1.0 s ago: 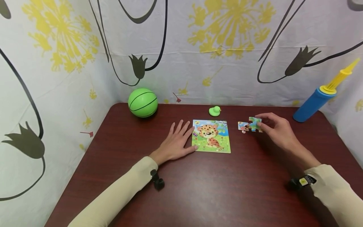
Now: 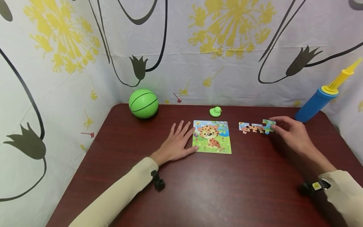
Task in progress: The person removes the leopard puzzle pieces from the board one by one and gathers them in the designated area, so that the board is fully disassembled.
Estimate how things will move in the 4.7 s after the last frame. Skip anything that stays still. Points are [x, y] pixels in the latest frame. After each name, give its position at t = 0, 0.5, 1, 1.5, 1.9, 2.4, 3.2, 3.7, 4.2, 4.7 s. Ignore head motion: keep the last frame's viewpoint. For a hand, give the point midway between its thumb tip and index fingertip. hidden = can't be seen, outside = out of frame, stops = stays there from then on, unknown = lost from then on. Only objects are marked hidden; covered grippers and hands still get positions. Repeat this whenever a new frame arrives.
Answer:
right hand: [275, 121] [277, 124] [276, 125] [277, 125] [276, 126] [277, 126] [277, 127] [276, 125] [270, 121] [258, 122]

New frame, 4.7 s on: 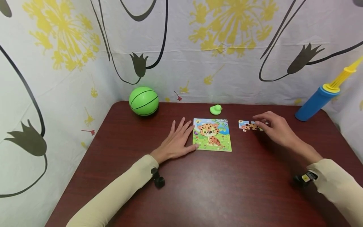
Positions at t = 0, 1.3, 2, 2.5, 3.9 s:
right hand: [258, 121] [225, 131] [217, 131] [212, 134] [209, 134]

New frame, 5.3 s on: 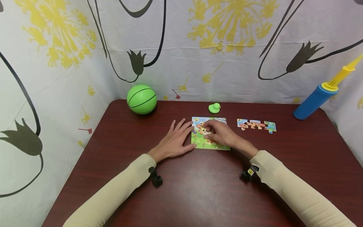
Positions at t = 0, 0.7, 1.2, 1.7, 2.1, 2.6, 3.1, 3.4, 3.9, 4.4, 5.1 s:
green and orange edge puzzle piece: [198, 132] [198, 131] [199, 130] [199, 130] [199, 130] [199, 130] [200, 129] [209, 127] [222, 125] [234, 127] [242, 129]
right hand: [207, 133] [207, 132] [207, 130] [205, 131] [205, 132] [206, 132] [208, 130] [216, 129] [228, 126] [240, 126] [249, 128]

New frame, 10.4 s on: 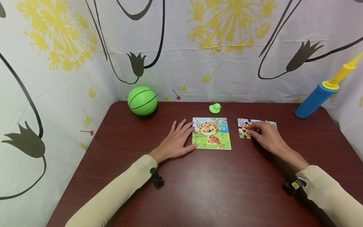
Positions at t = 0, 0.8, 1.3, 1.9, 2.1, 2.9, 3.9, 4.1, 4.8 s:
right hand: [251, 130] [239, 132] [230, 132] [223, 131] [221, 131] [218, 133] stops

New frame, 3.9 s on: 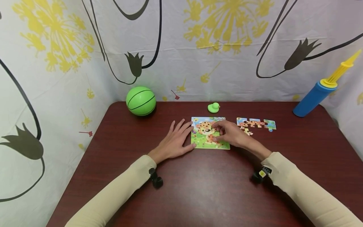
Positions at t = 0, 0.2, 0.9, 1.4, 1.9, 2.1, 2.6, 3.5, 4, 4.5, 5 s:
leopard face center puzzle piece: [210, 132] [210, 132] [210, 131] [210, 128] [214, 125] [216, 125] [226, 124] [241, 122] [252, 121] [256, 129] [261, 132]
right hand: [215, 134] [215, 133] [215, 132] [217, 128] [220, 125] [224, 125] [233, 123] [250, 119] [262, 118] [267, 125] [269, 127]

